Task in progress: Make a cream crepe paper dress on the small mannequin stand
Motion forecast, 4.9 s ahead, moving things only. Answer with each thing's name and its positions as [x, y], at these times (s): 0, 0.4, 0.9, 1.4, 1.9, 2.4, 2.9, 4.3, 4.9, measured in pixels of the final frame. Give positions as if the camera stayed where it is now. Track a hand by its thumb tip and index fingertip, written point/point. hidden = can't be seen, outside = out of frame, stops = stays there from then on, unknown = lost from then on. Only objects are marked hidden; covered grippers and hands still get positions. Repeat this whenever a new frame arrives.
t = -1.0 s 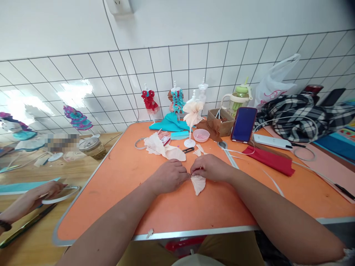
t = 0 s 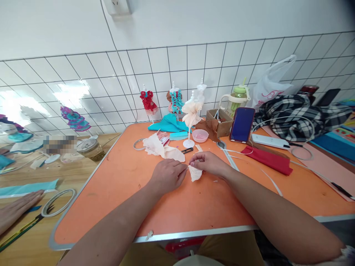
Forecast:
pleated cream crepe paper piece: [195, 172] [193, 170] [193, 168] [189, 167] [176, 174] [185, 168] [185, 167] [187, 164] [188, 158]
left hand: [185, 169]/[185, 170] [183, 168]/[184, 169] [184, 166]/[187, 166] [186, 166]/[188, 169] [184, 168]/[185, 168] [187, 168]/[187, 173] [187, 165]/[188, 171] [183, 162]/[184, 167] [178, 160]/[182, 162]
right hand: [190, 164]/[190, 166] [188, 168]/[188, 167] [189, 166]/[186, 164] [188, 165]/[185, 164] [191, 167]/[184, 167] [186, 165]/[183, 166] [189, 167]/[187, 165] [190, 163]/[189, 162] [192, 155]/[189, 146]

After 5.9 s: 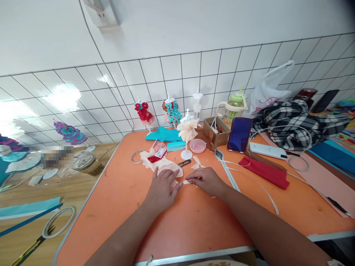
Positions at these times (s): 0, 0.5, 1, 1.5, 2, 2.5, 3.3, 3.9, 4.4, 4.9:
pleated cream crepe paper piece: [186, 182] [182, 185] [166, 184] [169, 185] [171, 180] [174, 177] [177, 172] [182, 177] [178, 180] [169, 197]
twisted cream crepe paper piece: [199, 184] [199, 184] [199, 184] [200, 184] [176, 178] [176, 180] [177, 171] [184, 175] [179, 179] [170, 197]
left hand: [180, 184]/[182, 176] [184, 189]/[186, 186] [171, 174]/[171, 180] [173, 180]/[175, 173] [172, 172]/[177, 170] [179, 179]/[181, 164] [179, 181]/[180, 166] [177, 185]/[180, 167] [179, 184]/[183, 191] [177, 189]/[177, 199]
right hand: [188, 180]/[184, 181] [187, 186]/[183, 182] [187, 167]/[182, 166] [191, 168]/[197, 167] [178, 172]/[179, 176] [175, 174]/[176, 176] [177, 173]/[179, 175] [183, 176]/[183, 176] [178, 182]/[178, 177] [177, 190]/[177, 187]

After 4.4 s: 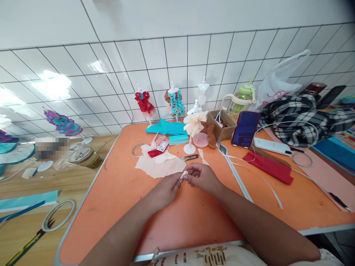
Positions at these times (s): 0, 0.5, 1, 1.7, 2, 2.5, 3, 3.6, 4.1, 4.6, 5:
pleated cream crepe paper piece: [184, 175] [176, 193] [182, 185] [172, 176] [175, 172] [179, 172] [177, 182] [179, 183] [172, 177] [186, 181] [179, 172]
twisted cream crepe paper piece: [185, 174] [178, 193] [185, 186] [173, 176] [177, 172] [181, 171] [179, 182] [180, 183] [174, 177] [189, 183] [182, 174]
small black thread snips: [191, 157] [191, 157] [188, 158] [185, 171] [185, 171] [187, 171] [187, 171] [189, 172] [191, 164] [196, 168] [197, 176]
left hand: [185, 180]/[188, 186] [185, 185]/[184, 195] [186, 180]/[185, 192] [175, 166]/[177, 176] [177, 168]/[179, 177] [181, 171]/[181, 181] [181, 172]/[180, 182] [182, 174]/[180, 184] [171, 164]/[174, 174] [180, 168]/[184, 164] [170, 163]/[176, 160]
right hand: [184, 177]/[183, 171] [184, 186]/[183, 182] [188, 163]/[183, 156] [189, 172]/[186, 178] [188, 173]/[186, 179] [187, 173]/[187, 177] [186, 174]/[188, 179] [186, 174]/[186, 180] [191, 168]/[189, 170] [183, 170]/[190, 173] [185, 174]/[191, 175]

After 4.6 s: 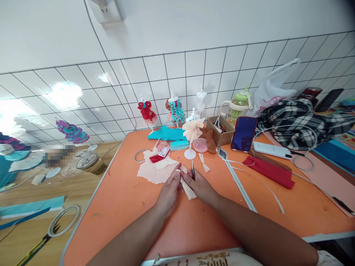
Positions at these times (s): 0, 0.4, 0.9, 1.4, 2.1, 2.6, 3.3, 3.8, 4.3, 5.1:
pleated cream crepe paper piece: [186, 185] [179, 177] [186, 187] [187, 177] [185, 177] [182, 174] [181, 172] [182, 173] stops
twisted cream crepe paper piece: [187, 186] [180, 178] [187, 188] [188, 177] [185, 177] [182, 174] [182, 171] [183, 173] stops
small black thread snips: [193, 172] [194, 179] [191, 179] [197, 176] [200, 172] [201, 166] [186, 175] stops
left hand: [180, 172]/[184, 169] [170, 168]/[176, 165] [184, 190]/[188, 168] [184, 182]/[180, 160] [184, 180]/[184, 189] [181, 174]/[181, 185] [178, 175]/[182, 177] [180, 177]/[183, 180] [181, 178]/[183, 185] [179, 176]/[181, 180]
right hand: [183, 175]/[189, 178] [184, 179]/[191, 179] [183, 183]/[189, 183] [185, 183]/[193, 178] [186, 183]/[198, 176] [192, 169]/[198, 177] [187, 179]/[187, 191] stops

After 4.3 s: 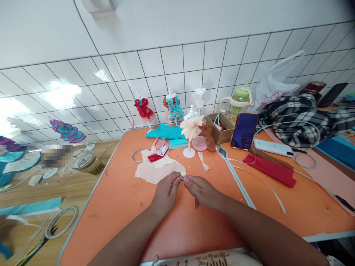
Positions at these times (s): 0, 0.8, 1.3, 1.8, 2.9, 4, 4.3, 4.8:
pleated cream crepe paper piece: [182, 175] [180, 174] [180, 175] [182, 177] [178, 167] [181, 183] [175, 178] [184, 177]
twisted cream crepe paper piece: [183, 175] [181, 174] [181, 175] [182, 177] [185, 173] [196, 155] [202, 161] [202, 161]
small black thread snips: [184, 178] [183, 178] [183, 179] [186, 182] [210, 172] stops
left hand: [180, 178]/[182, 186] [177, 176]/[179, 180] [178, 176]/[180, 184] [180, 180]/[179, 190] [176, 177]/[183, 165] [181, 178]/[174, 174] [173, 170]/[169, 168] [188, 182]/[187, 183]
right hand: [184, 179]/[187, 191] [184, 177]/[186, 189] [184, 177]/[186, 189] [184, 180]/[182, 189] [182, 179]/[185, 176] [206, 158]/[202, 155] [180, 187]/[180, 183] [185, 178]/[185, 171]

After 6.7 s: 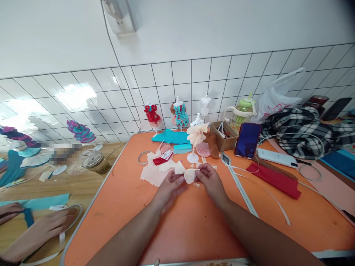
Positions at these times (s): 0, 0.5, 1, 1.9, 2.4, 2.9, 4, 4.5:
pleated cream crepe paper piece: [185, 173] [182, 181] [187, 185] [184, 185] [182, 181] [184, 183] [190, 195] [187, 192]
left hand: [183, 178]/[184, 171] [186, 182]/[183, 183] [191, 194]/[193, 182] [185, 178]/[183, 180] [187, 180]/[187, 176] [189, 185]/[188, 179] [195, 199]/[193, 198] [194, 196]/[194, 193]
right hand: [195, 171]/[198, 171] [190, 179]/[189, 180] [188, 179]/[188, 178] [188, 182]/[189, 180] [190, 179]/[191, 178] [191, 182]/[190, 173] [189, 181]/[188, 181] [189, 185]/[191, 186]

